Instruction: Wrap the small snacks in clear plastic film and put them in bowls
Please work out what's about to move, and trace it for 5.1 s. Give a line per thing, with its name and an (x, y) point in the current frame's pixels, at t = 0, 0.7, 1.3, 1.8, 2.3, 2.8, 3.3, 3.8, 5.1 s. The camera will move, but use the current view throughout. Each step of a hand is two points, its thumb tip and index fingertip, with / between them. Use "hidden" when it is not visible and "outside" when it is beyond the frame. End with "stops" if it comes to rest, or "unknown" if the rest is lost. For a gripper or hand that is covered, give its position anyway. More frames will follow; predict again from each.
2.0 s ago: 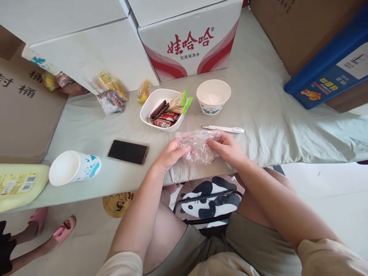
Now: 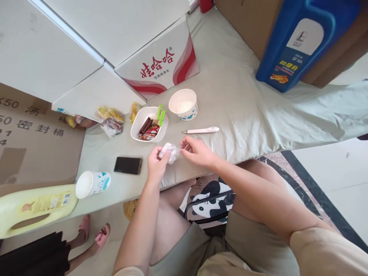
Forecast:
clear plastic film: (112, 127) (112, 127) (112, 127) (113, 124) (116, 148) (182, 157) (175, 149) (180, 150) (175, 140)
bundle of red-brown snack packets: (113, 127) (113, 127) (113, 127) (114, 125) (116, 149) (182, 156) (176, 150) (180, 150) (173, 140)
yellow wrapped snack: (116, 117) (116, 117) (116, 117) (116, 117) (107, 137) stops
left hand: (171, 148)/(165, 153) (194, 113)/(196, 109) (98, 131)/(102, 133) (124, 133)/(125, 133) (123, 159)/(125, 163) (178, 151)/(176, 152) (170, 152)/(163, 138) (177, 152)/(176, 140) (178, 150)/(164, 132)
right hand: (181, 151)/(182, 148) (187, 149)/(184, 151) (187, 154)/(185, 157) (182, 156)/(184, 158) (184, 158)/(183, 158) (182, 147)/(180, 143) (181, 151)/(181, 147) (182, 150)/(187, 146) (184, 145)/(191, 145)

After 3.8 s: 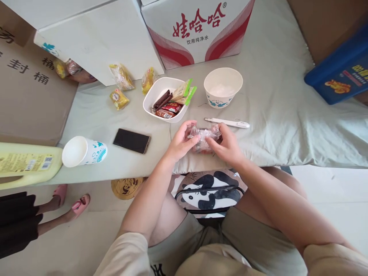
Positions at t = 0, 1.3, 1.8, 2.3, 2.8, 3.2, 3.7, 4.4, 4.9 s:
clear plastic film: (203, 138) (204, 125) (186, 119) (186, 118) (210, 137) (200, 137) (201, 138) (208, 139) (202, 132)
bundle of red-brown snack packets: (203, 138) (200, 124) (182, 119) (181, 119) (205, 136) (209, 138) (205, 139) (207, 140) (201, 132)
white utility knife: (228, 123) (228, 123) (224, 123) (212, 133) (227, 125) (230, 127) stops
left hand: (202, 140)/(199, 126) (209, 137)/(190, 113) (194, 131)/(173, 115) (192, 131)/(169, 115) (205, 147)/(202, 131) (188, 128)/(188, 133) (189, 136)/(182, 122) (198, 146)/(198, 146) (196, 143)/(198, 146)
right hand: (206, 138)/(211, 135) (213, 133)/(219, 135) (230, 128)/(227, 127) (216, 135)/(209, 134) (231, 127)/(227, 123) (212, 148)/(208, 133) (231, 131)/(223, 130) (228, 133)/(224, 132) (214, 141)/(211, 132)

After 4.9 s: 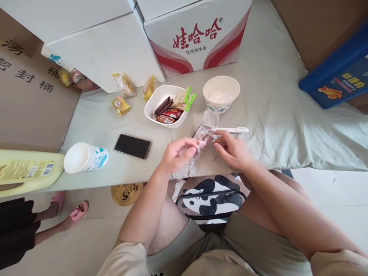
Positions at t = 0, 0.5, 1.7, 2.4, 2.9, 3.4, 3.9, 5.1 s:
clear plastic film: (202, 136) (205, 142) (196, 150) (180, 157) (172, 155) (180, 160) (174, 152) (191, 159)
bundle of red-brown snack packets: (201, 136) (201, 143) (221, 135) (201, 133) (155, 110) (160, 111) (157, 83) (168, 90)
left hand: (197, 148)/(199, 150) (200, 150)/(198, 141) (182, 136)/(180, 141) (171, 137)/(171, 144) (171, 142)/(165, 149) (177, 141)/(174, 147) (173, 141)/(168, 147) (172, 136)/(173, 139)
right hand: (215, 145)/(211, 136) (217, 155)/(213, 151) (220, 140)/(226, 128) (202, 139)/(201, 112) (163, 110)/(150, 102) (172, 115)/(161, 105) (160, 85)/(162, 86) (222, 167)/(219, 170)

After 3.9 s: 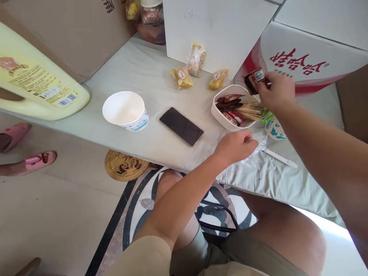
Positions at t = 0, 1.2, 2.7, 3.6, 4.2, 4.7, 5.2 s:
clear plastic film: (250, 153) (253, 167) (276, 161) (271, 168) (269, 166) (258, 164) (257, 164)
bundle of red-brown snack packets: (255, 81) (250, 91) stops
left hand: (254, 142)/(247, 146) (247, 136)/(244, 140) (260, 158)/(252, 141) (237, 153)/(234, 154) (241, 148)/(233, 151) (234, 142)/(228, 144) (228, 139)/(232, 133)
right hand: (256, 84)/(252, 85) (278, 187)/(278, 189) (285, 184)/(309, 178) (314, 186)/(310, 178) (303, 181)/(308, 177) (288, 183)/(288, 172) (287, 181)/(283, 175)

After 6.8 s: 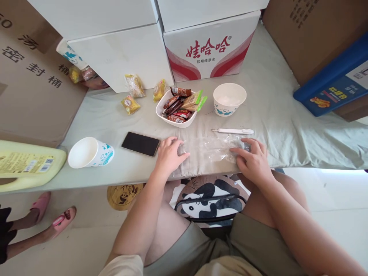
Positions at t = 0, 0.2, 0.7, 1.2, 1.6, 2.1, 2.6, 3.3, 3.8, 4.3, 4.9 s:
clear plastic film: (210, 150) (211, 158) (202, 174) (208, 141) (206, 143) (205, 141) (207, 146) (208, 143) (213, 147) (211, 143) (211, 137)
left hand: (187, 154)/(183, 147) (186, 155)/(185, 155) (193, 171)/(189, 162) (183, 125)/(192, 136) (204, 139)/(205, 139) (197, 135)/(194, 135) (195, 133)/(196, 143) (196, 142)/(197, 132) (209, 142)/(203, 139) (207, 139)/(205, 135) (202, 136)/(197, 134)
right hand: (239, 155)/(231, 152) (234, 159)/(233, 163) (209, 173)/(202, 157) (205, 147)/(208, 151) (210, 148)/(207, 146) (216, 140)/(212, 133) (218, 146)/(222, 151) (216, 138)/(222, 123) (223, 135)/(225, 120) (220, 135)/(220, 133) (220, 136)/(219, 132)

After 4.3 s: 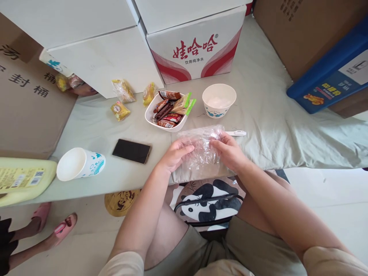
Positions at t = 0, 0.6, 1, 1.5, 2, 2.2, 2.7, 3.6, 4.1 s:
clear plastic film: (200, 150) (200, 143) (199, 150) (196, 141) (199, 144) (201, 145) (199, 146) (195, 148) (199, 153)
left hand: (195, 146)/(195, 141) (189, 144)/(186, 140) (184, 143)/(184, 144) (179, 140)/(177, 136) (195, 147)/(194, 141) (200, 152)/(197, 141) (198, 147)/(195, 149) (199, 144)/(197, 143) (202, 155)/(198, 150)
right hand: (209, 142)/(210, 139) (209, 142)/(208, 137) (214, 137)/(217, 145) (208, 144)/(211, 136) (203, 149)/(207, 148) (202, 150)/(207, 149) (203, 148)/(202, 147) (205, 144)/(203, 136) (202, 149)/(202, 146)

